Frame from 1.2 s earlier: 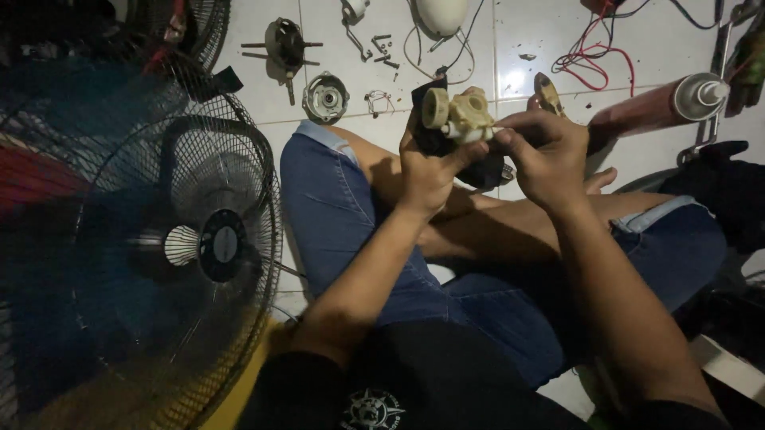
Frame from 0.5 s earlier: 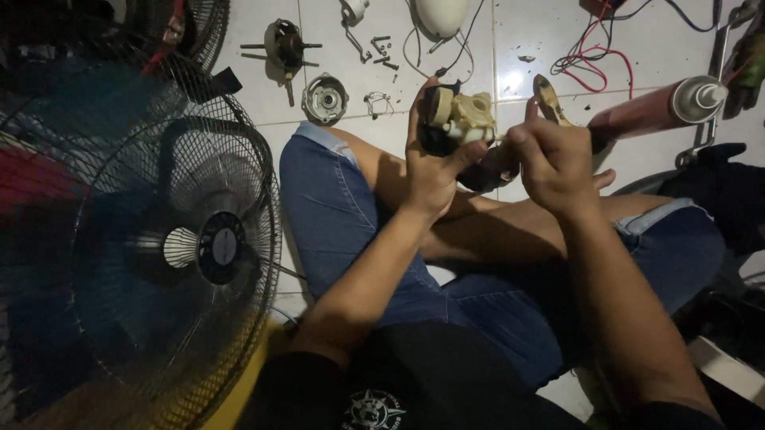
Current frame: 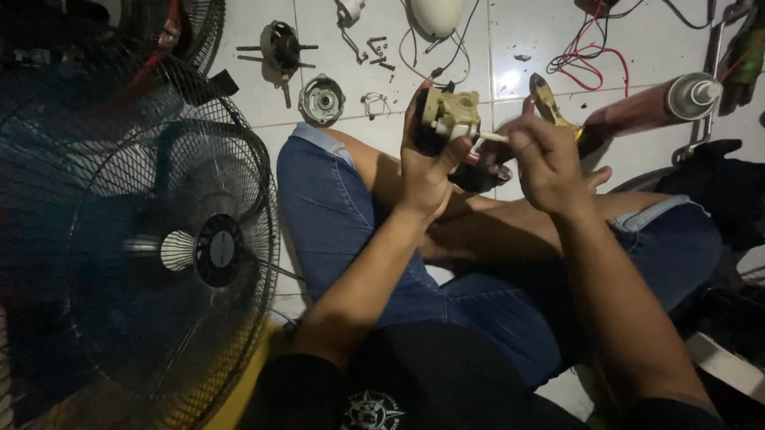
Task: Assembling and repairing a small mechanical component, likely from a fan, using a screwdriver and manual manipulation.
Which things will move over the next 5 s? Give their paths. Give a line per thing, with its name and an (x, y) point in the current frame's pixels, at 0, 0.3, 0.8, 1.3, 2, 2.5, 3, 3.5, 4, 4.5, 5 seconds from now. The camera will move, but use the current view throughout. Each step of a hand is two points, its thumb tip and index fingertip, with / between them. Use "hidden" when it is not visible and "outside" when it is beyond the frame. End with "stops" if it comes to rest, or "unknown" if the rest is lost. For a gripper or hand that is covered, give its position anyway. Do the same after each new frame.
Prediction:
cream plastic fan gearbox: (454, 116) (446, 111) (473, 118) (504, 123) (526, 150) (513, 163) (529, 174) (523, 174) (520, 158) (515, 181) (514, 203)
black cloth rag: (427, 129) (420, 130) (446, 137) (423, 129) (504, 141) (478, 128) (485, 161) (465, 169) (498, 159) (498, 195) (491, 209)
left hand: (468, 148)/(431, 84) (462, 142)/(427, 85) (481, 141)/(452, 88) (424, 145)/(413, 89) (488, 159)/(512, 95) (481, 143)/(480, 131) (520, 211)/(500, 133) (515, 190)/(496, 176) (501, 171)/(496, 142) (505, 212)/(509, 130) (520, 235)/(514, 154)
right hand: (512, 135)/(495, 142) (491, 148)/(500, 129) (467, 166)/(488, 91) (503, 166)/(518, 97) (534, 167)/(518, 114) (516, 189)/(514, 127) (575, 188)/(524, 142) (557, 200)/(521, 139) (485, 191)/(539, 128) (492, 229)/(545, 168) (497, 226)/(541, 183)

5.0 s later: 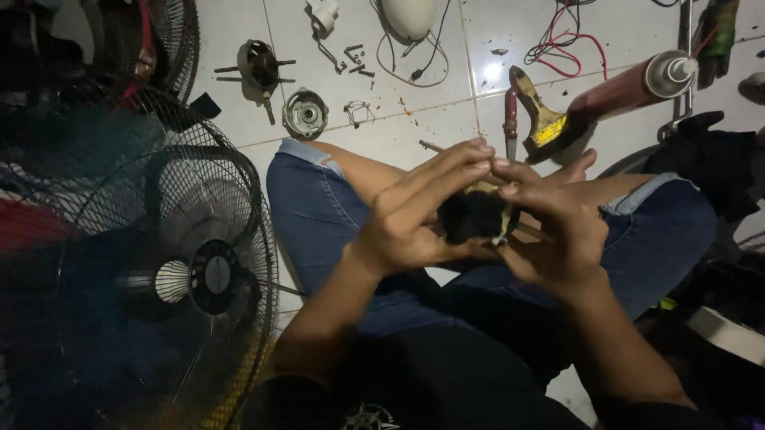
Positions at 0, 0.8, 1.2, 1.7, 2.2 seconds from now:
cream plastic fan gearbox: (490, 211) (503, 222) (471, 197) (523, 116) (502, 75)
black cloth rag: (470, 216) (483, 205) (467, 173) (408, 169) (415, 171)
left hand: (500, 242)/(484, 164) (477, 192)/(479, 165) (455, 178)/(469, 144) (404, 142)/(402, 126) (475, 220)/(464, 212)
right hand: (476, 234)/(513, 191) (497, 240)/(527, 205) (476, 217)/(485, 167) (518, 137)/(543, 85) (502, 101)/(520, 43)

